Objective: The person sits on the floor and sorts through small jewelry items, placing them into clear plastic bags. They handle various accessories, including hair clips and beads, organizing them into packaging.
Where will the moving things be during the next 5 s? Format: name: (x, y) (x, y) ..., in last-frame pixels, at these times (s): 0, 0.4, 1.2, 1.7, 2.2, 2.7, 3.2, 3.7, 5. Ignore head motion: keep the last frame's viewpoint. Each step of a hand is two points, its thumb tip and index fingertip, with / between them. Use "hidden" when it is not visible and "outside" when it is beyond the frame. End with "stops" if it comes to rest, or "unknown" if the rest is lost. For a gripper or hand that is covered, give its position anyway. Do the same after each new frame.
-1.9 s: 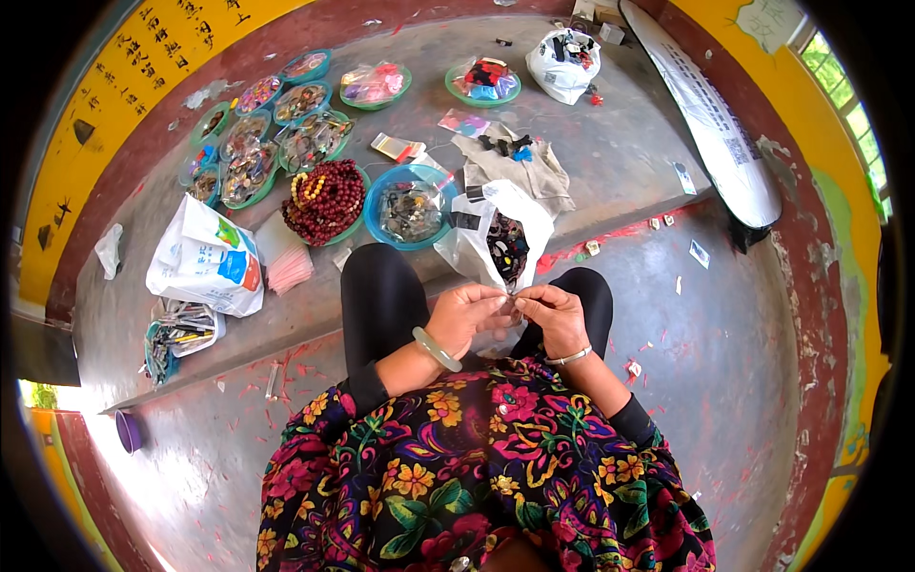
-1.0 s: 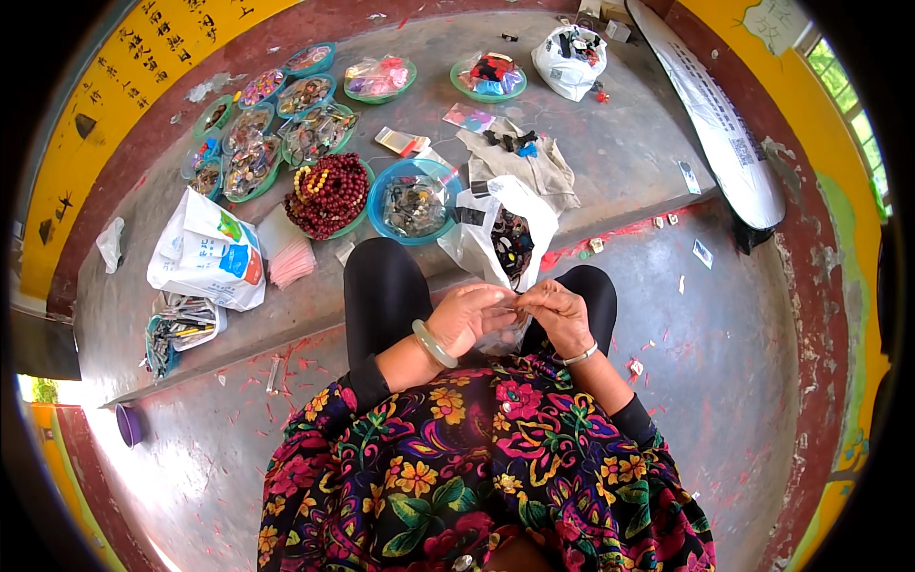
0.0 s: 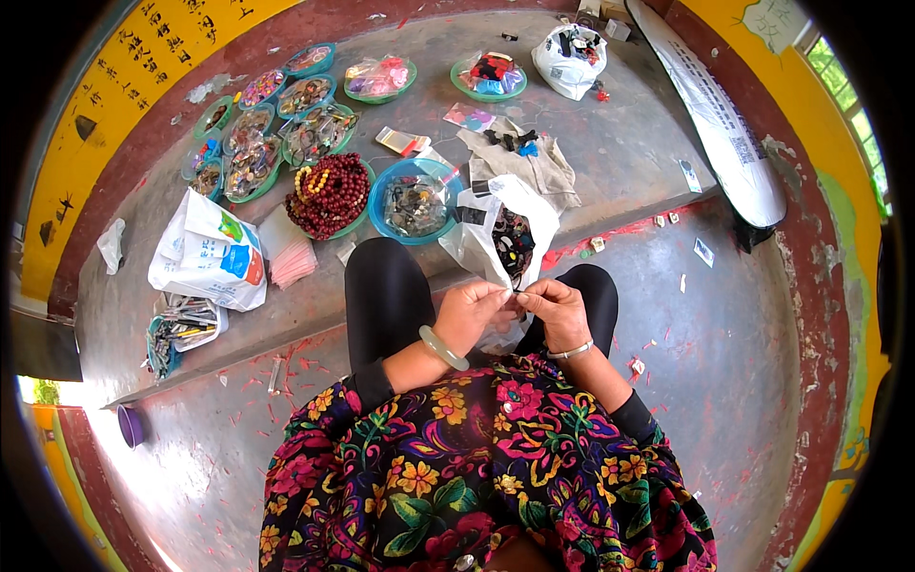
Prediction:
clear plastic zip bag: (502, 323) (501, 322) (500, 322) (492, 311) (490, 310) (488, 308) (491, 308) (493, 307) (490, 314)
left hand: (504, 293)/(512, 294) (500, 293)/(511, 298) (506, 299)/(513, 305) (478, 273)/(490, 277) (474, 269)/(486, 273) (472, 268)/(484, 271) (471, 268)/(486, 271) (477, 269)/(494, 273) (478, 272)/(490, 280)
right hand: (522, 298)/(523, 299) (527, 299)/(526, 304) (523, 298)/(525, 305) (535, 288)/(524, 301) (513, 309)/(508, 311) (506, 316)/(502, 319) (521, 296)/(519, 291) (525, 295)/(527, 297) (521, 311)/(516, 317)

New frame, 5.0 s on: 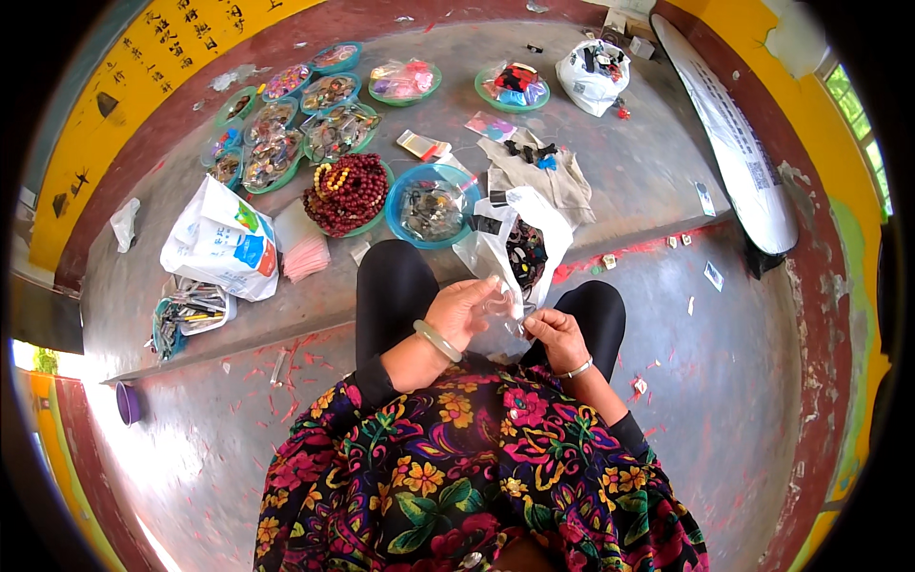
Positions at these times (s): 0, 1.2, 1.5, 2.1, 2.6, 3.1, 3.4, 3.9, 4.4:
clear plastic zip bag: (499, 323) (486, 301) (401, 237) hidden hidden hidden hidden hidden hidden
pack of small clear bags with red header: (360, 253) (360, 253) (360, 253) (360, 253) (360, 253) (358, 257) (367, 263) (354, 249) (506, 304)
left hand: (490, 281)/(501, 289) (458, 257)/(463, 255) (387, 238)/(388, 233) (370, 280)/(377, 282) (374, 279)/(363, 287) (387, 272)/(364, 273) (390, 280)/(383, 281) (388, 274)/(393, 271) (499, 334)/(498, 330)
right hand: (530, 322)/(524, 328) (551, 315)/(545, 316) (590, 303)/(588, 300) (588, 304)/(586, 300) (581, 298)/(580, 296) (580, 297)/(579, 295) (580, 294)/(579, 293) (562, 292)/(562, 295) (530, 292)/(532, 299)

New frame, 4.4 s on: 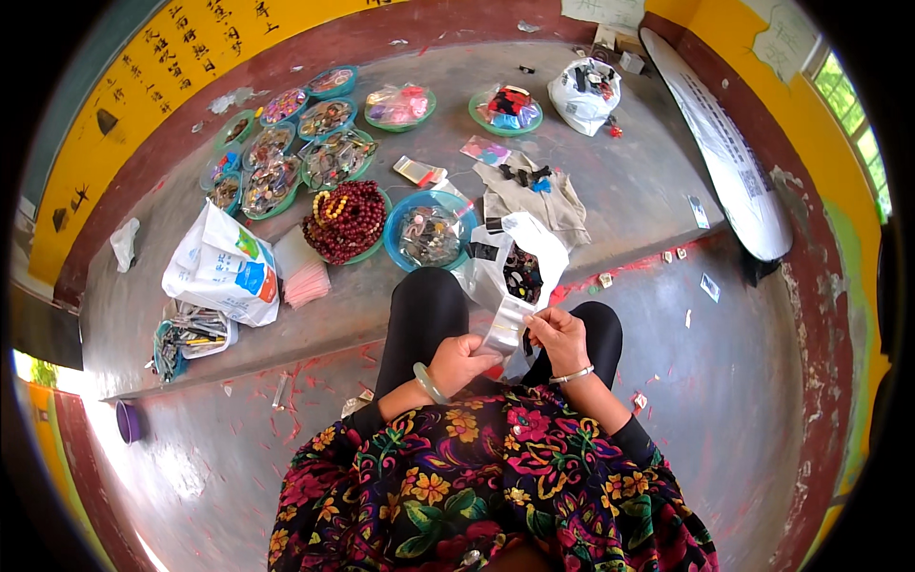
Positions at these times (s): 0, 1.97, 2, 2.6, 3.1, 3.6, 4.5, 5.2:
pack of small clear bags with red header: (505, 333) (497, 350) (497, 350) (505, 362) (364, 285) (363, 297) stops
left hand: (499, 360)/(498, 356) (506, 358)/(513, 351) (505, 360)/(513, 352) (509, 376)/(518, 365) (372, 289)/(373, 278) (354, 303)/(349, 302) (510, 328)/(513, 330) (503, 325)/(507, 328)
right hand: (528, 319)/(530, 325) (524, 325)/(523, 319) (524, 325)/(523, 319) (546, 313)/(544, 309) (573, 318)/(568, 321) (568, 319)/(562, 319) (549, 316)/(535, 318) (520, 338)/(516, 339)

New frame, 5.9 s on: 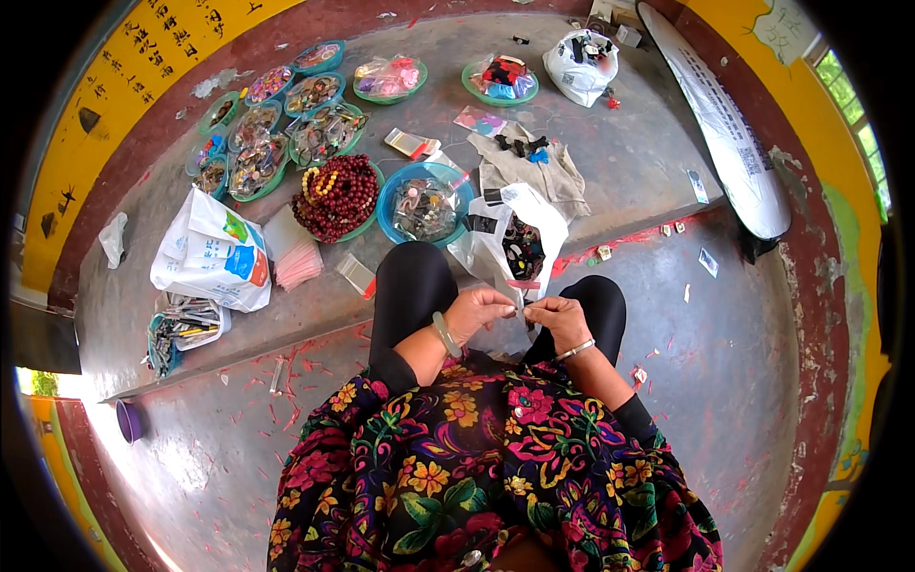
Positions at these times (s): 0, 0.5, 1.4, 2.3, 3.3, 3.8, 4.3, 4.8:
right hand: (528, 313)/(527, 311) (525, 315)/(530, 317) (536, 305)/(541, 305) (531, 304)/(525, 310) (542, 299)/(533, 307) (521, 327)/(519, 329) (526, 312)/(528, 294) (510, 322)/(517, 321)

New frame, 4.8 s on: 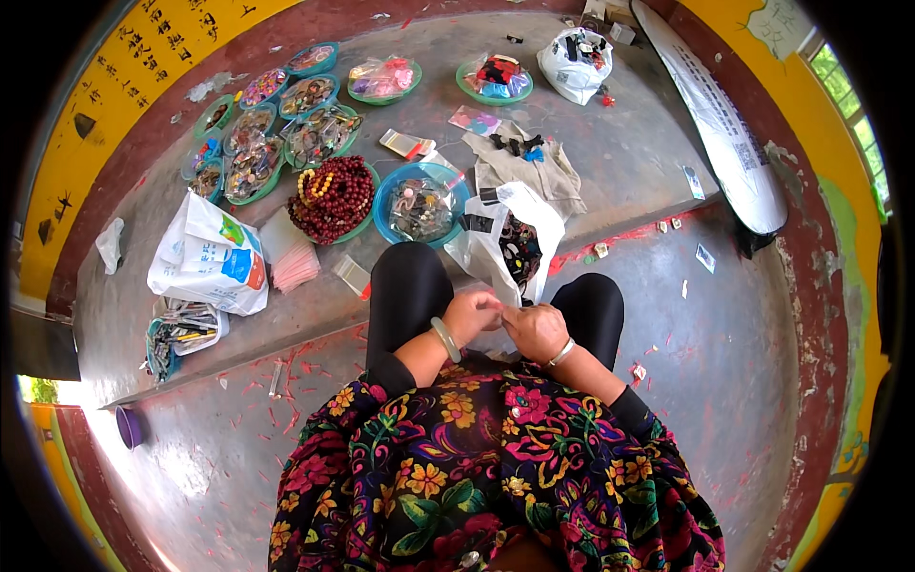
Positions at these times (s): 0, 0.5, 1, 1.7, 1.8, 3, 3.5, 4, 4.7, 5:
left hand: (500, 308)/(503, 309) (488, 294)/(490, 295) (490, 293)/(494, 294) (489, 293)/(494, 295) (489, 293)/(493, 296) (494, 292)/(495, 294) stops
right hand: (508, 321)/(515, 320) (646, 455)/(621, 449) (724, 543)/(672, 552) (715, 561)/(654, 564) (717, 571)/(654, 570) (552, 240)/(558, 223) (524, 246)/(521, 237) (516, 249)/(516, 244) (521, 240)/(522, 240) (534, 247)/(528, 247)

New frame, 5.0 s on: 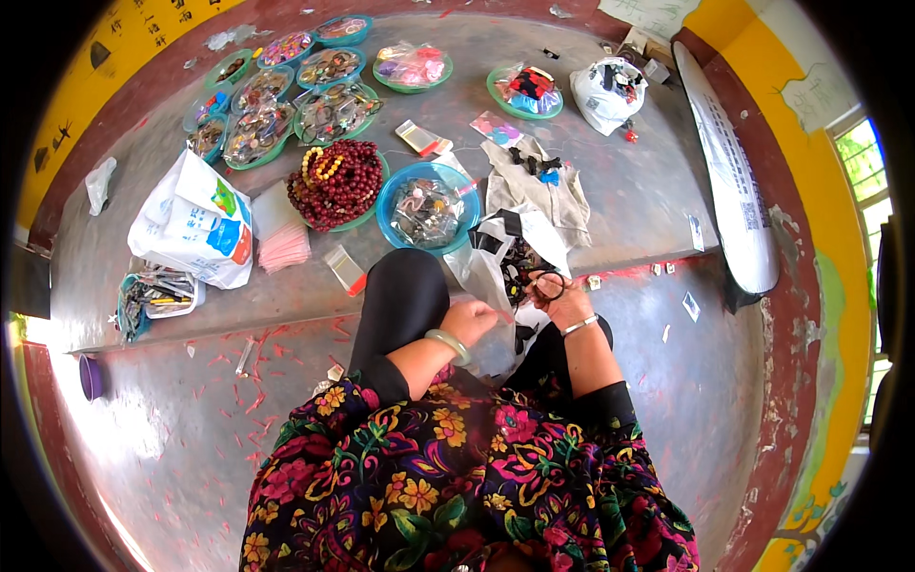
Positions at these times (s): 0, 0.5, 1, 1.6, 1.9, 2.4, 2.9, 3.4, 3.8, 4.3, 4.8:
black hair tie with charm: (548, 286) (524, 328) (519, 338) (507, 325) (515, 325) (516, 326) (522, 329) (522, 336) (520, 337) (519, 340) (517, 332)
left hand: (495, 317)/(493, 317) (499, 318)/(505, 320) (500, 317)/(499, 323) (502, 327)/(502, 331) (507, 332)/(510, 333) (507, 337)/(511, 334) (510, 335)/(516, 333) (508, 339)/(515, 337) stops
right hand: (540, 278)/(533, 276) (533, 316)/(528, 309) (526, 329)/(525, 324) (510, 323)/(506, 313) (515, 327)/(510, 314) (514, 329)/(509, 318) (537, 338)/(529, 314) (536, 352)/(526, 324) (533, 351)/(526, 322) (532, 342)/(531, 335) (522, 337)/(519, 327)

